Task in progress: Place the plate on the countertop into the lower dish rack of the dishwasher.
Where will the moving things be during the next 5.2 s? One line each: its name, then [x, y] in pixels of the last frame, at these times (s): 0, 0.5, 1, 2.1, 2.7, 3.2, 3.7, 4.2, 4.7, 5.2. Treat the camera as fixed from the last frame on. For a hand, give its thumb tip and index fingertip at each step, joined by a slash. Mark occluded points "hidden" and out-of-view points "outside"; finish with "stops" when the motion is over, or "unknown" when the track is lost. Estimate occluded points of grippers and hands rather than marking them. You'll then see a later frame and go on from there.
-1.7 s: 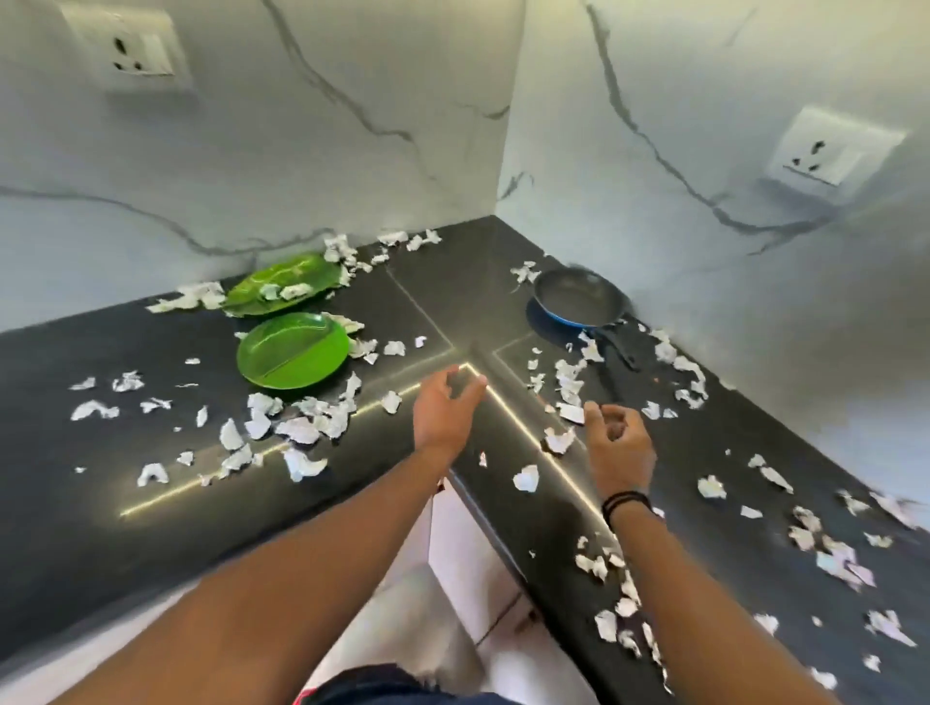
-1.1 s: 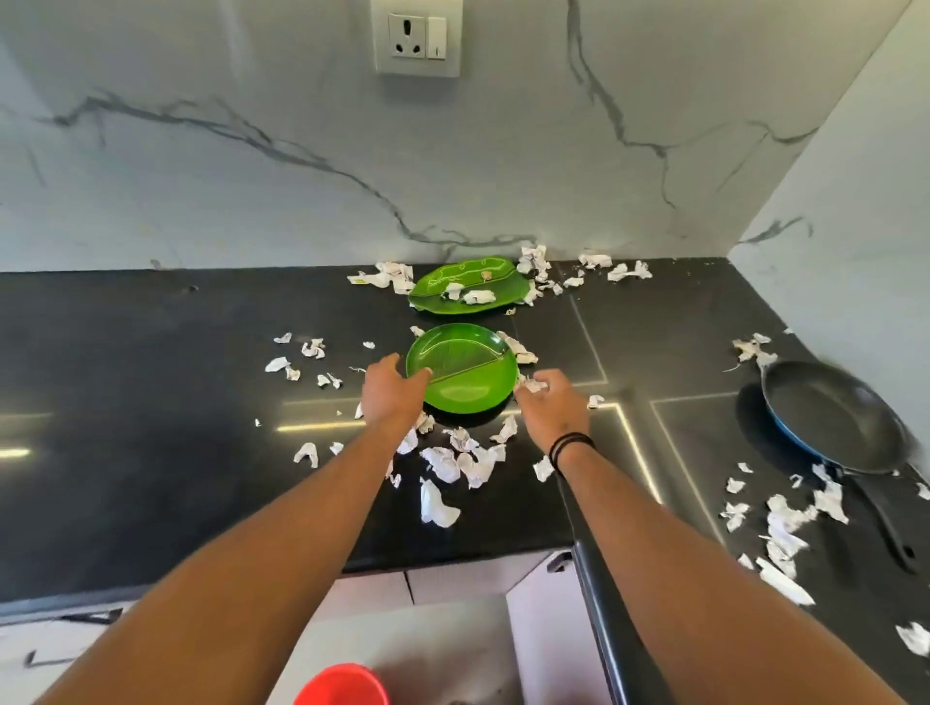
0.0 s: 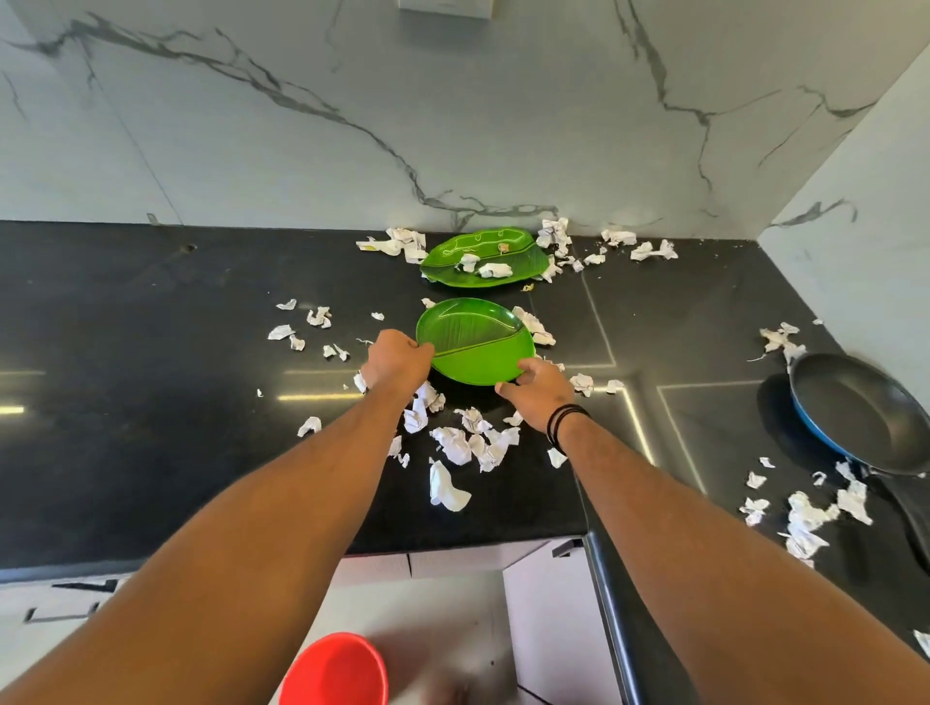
round green plate: [474, 342] [625, 390] outside hidden outside outside outside outside outside outside
left hand: [422, 356]/[424, 363] [550, 365]/[548, 384] outside unknown
right hand: [497, 384]/[515, 373] [673, 405]/[694, 389] outside unknown

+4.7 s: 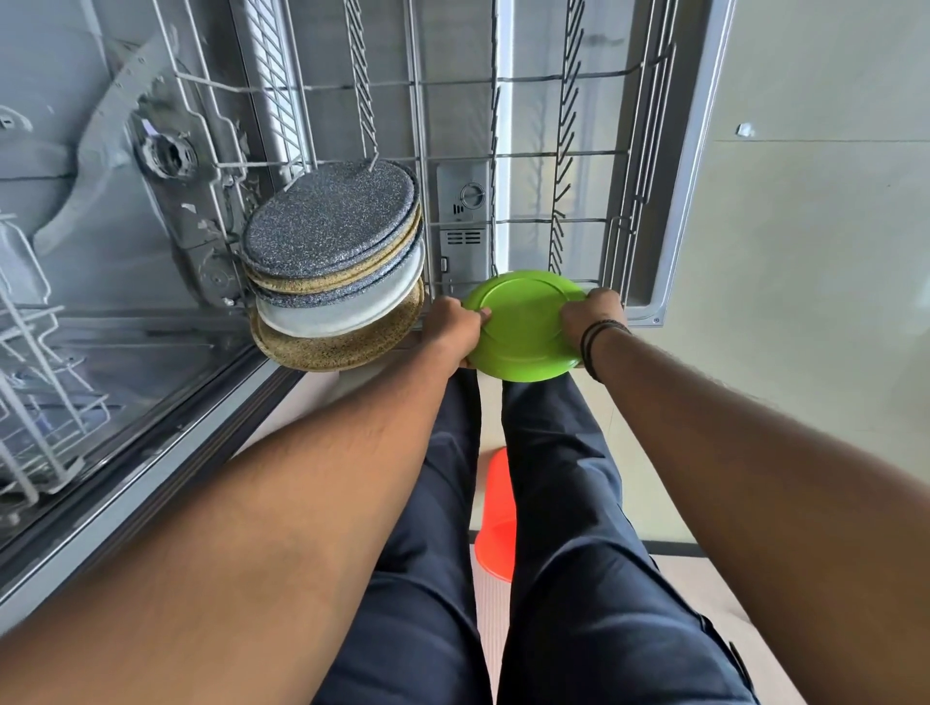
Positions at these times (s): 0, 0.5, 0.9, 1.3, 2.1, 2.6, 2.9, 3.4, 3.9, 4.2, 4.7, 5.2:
round green plate: [526, 326] [521, 317] [521, 317] [519, 317] [533, 322] [522, 300] [519, 302] [525, 302] [518, 318] [518, 318] [518, 318] hidden
left hand: [486, 310]/[470, 315] [484, 303]/[472, 309] [484, 302]/[472, 307] [486, 303]/[476, 306] [495, 305]/[473, 305] [489, 285]/[470, 287] [488, 290]/[470, 289] [497, 286]/[465, 291] [408, 284]/[400, 317] [31, 382]/[84, 346] unknown
right hand: [573, 311]/[582, 300] [571, 303]/[578, 288] [571, 303]/[578, 295] [568, 305]/[576, 299] [572, 307]/[595, 299] [563, 274]/[583, 274] [585, 281]/[593, 276] [575, 288]/[591, 281] [477, 279]/[518, 287] [166, 433]/[311, 442] unknown

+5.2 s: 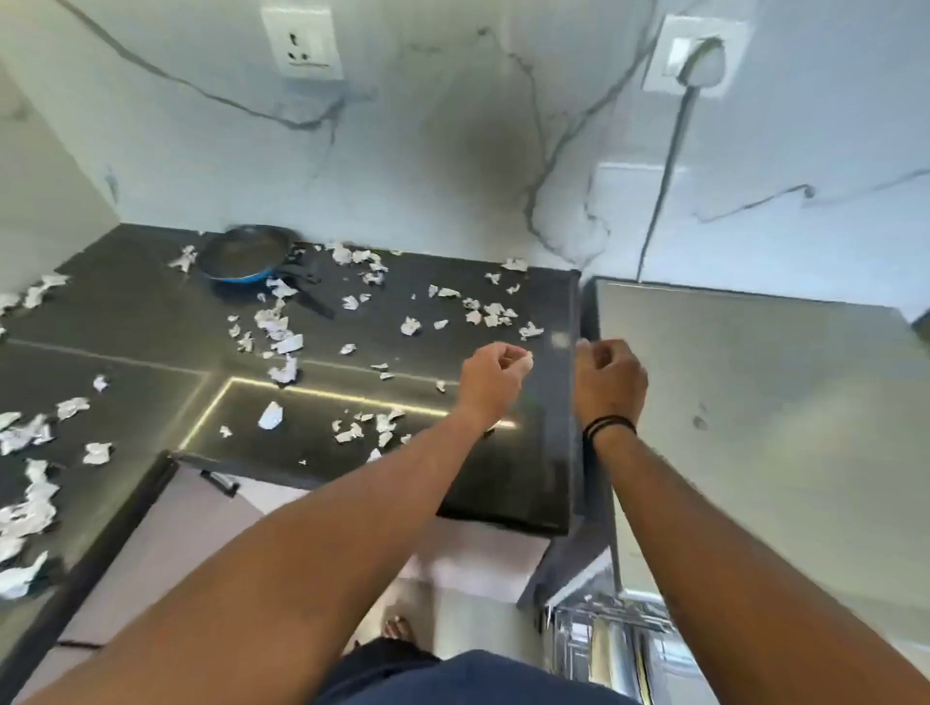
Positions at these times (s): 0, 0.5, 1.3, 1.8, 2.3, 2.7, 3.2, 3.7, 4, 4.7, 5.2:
green leaf-shaped plate: hidden outside outside outside outside outside outside [241, 264] [374, 275] [677, 380] outside
left hand: [526, 362]/[526, 363] [164, 372]/[168, 372] outside outside outside outside outside [161, 245]/[189, 276] [304, 255]/[317, 285] [587, 323]/[594, 348] outside/[920, 557]
right hand: [583, 339]/[583, 354] [224, 319]/[234, 327] outside outside outside outside outside [248, 225]/[266, 233] [397, 235]/[407, 254] [784, 404]/[770, 415] outside

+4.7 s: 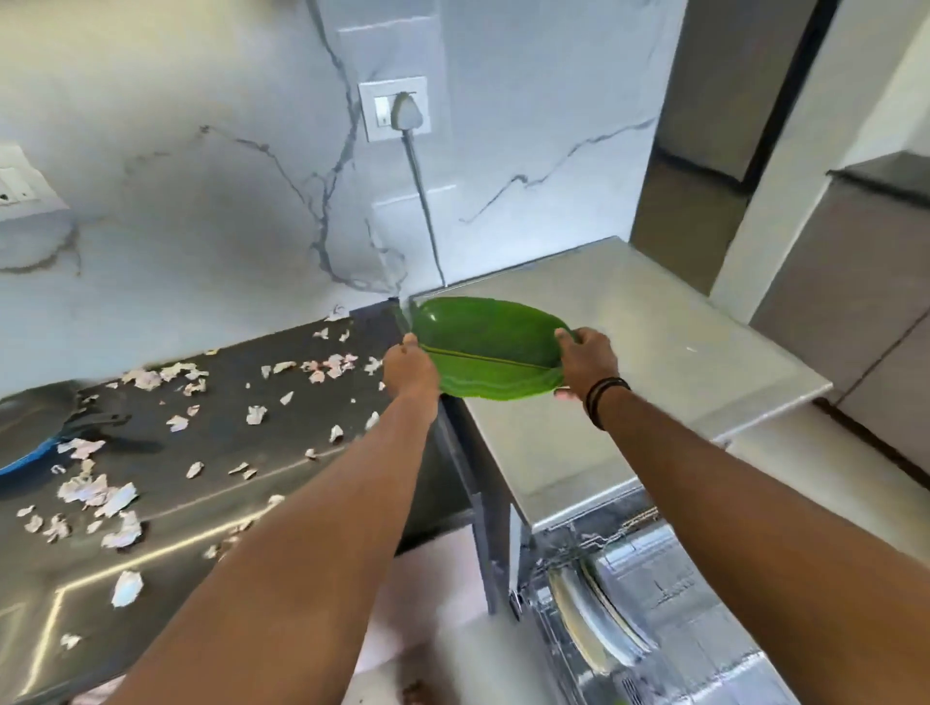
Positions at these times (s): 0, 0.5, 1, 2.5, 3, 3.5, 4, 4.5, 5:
green leaf-shaped plate: [491, 347] [777, 421] [873, 562] outside outside [758, 704] [722, 698] outside outside
left hand: [408, 336]/[425, 353] [689, 346]/[682, 388] [792, 448]/[787, 495] [663, 683]/[651, 685] outside [743, 685]/[745, 679] [698, 674]/[704, 664] [677, 687]/[679, 690] [657, 686]/[672, 685]
right hand: [559, 330]/[558, 342] [912, 444]/[873, 451] outside outside outside [807, 681]/[789, 694] outside outside outside

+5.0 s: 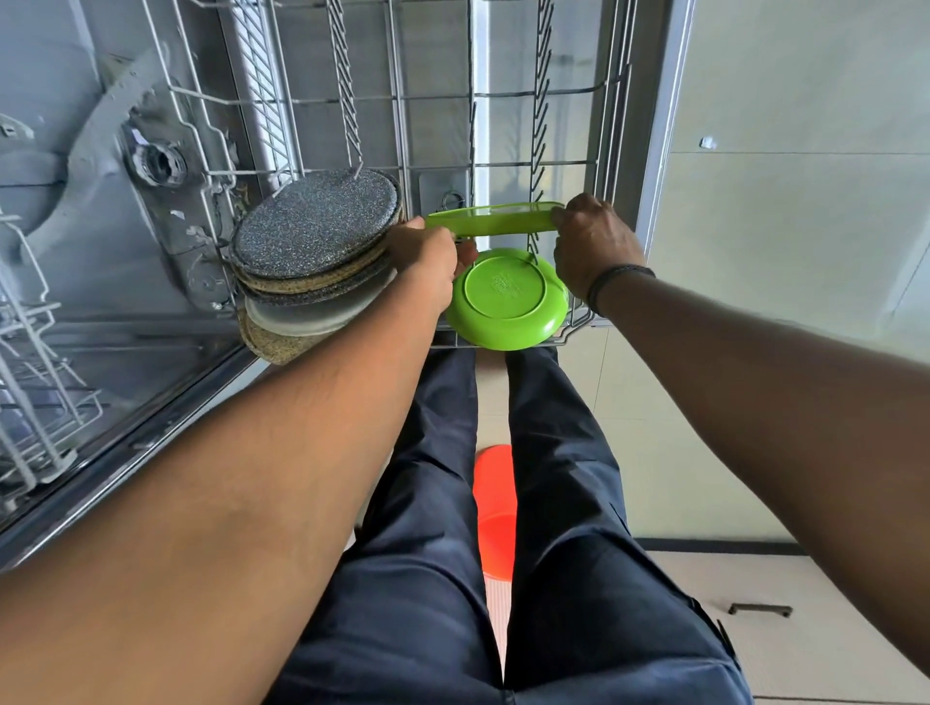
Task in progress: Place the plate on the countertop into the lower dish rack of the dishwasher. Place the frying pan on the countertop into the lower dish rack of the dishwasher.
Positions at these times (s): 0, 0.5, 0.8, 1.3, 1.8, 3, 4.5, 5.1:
left hand: [442, 245]/[448, 227] [430, 241]/[432, 216] [437, 223]/[426, 200] [298, 191]/[269, 147] unknown
right hand: [580, 233]/[560, 219] [565, 218]/[557, 212] [554, 240]/[548, 212] [402, 191]/[427, 159] unknown

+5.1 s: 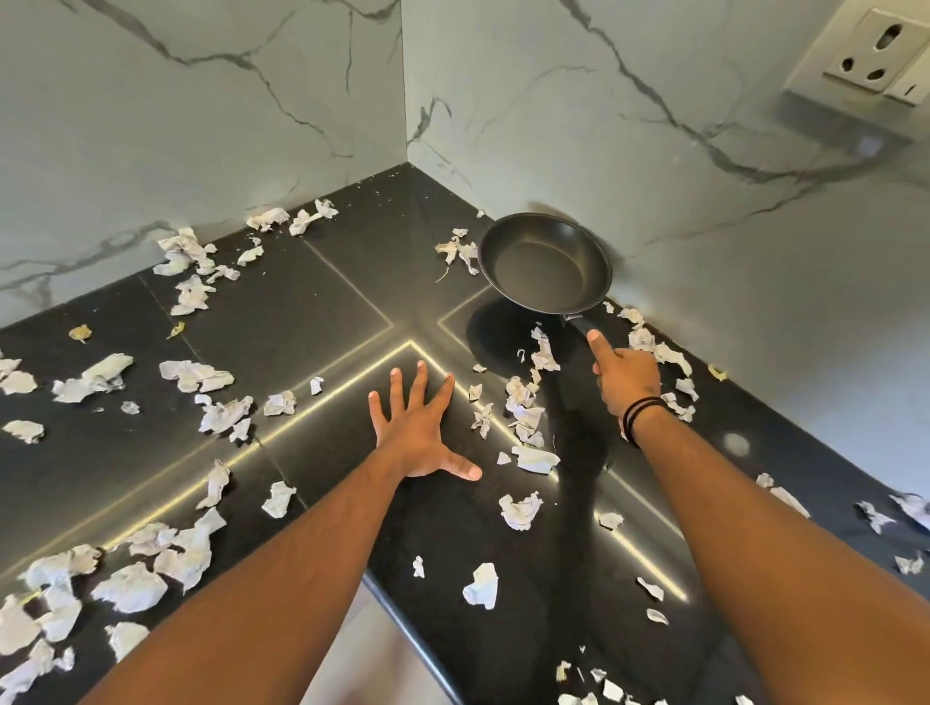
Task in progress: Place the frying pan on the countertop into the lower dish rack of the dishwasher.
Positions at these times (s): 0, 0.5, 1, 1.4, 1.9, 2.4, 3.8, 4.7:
blue and black frying pan: [545, 263] [635, 341] [903, 582] outside hidden hidden outside outside
left hand: [477, 475]/[448, 373] [479, 427]/[449, 381] [716, 413]/[710, 456] outside unknown
right hand: [592, 330]/[592, 373] [760, 426]/[739, 477] outside outside unknown

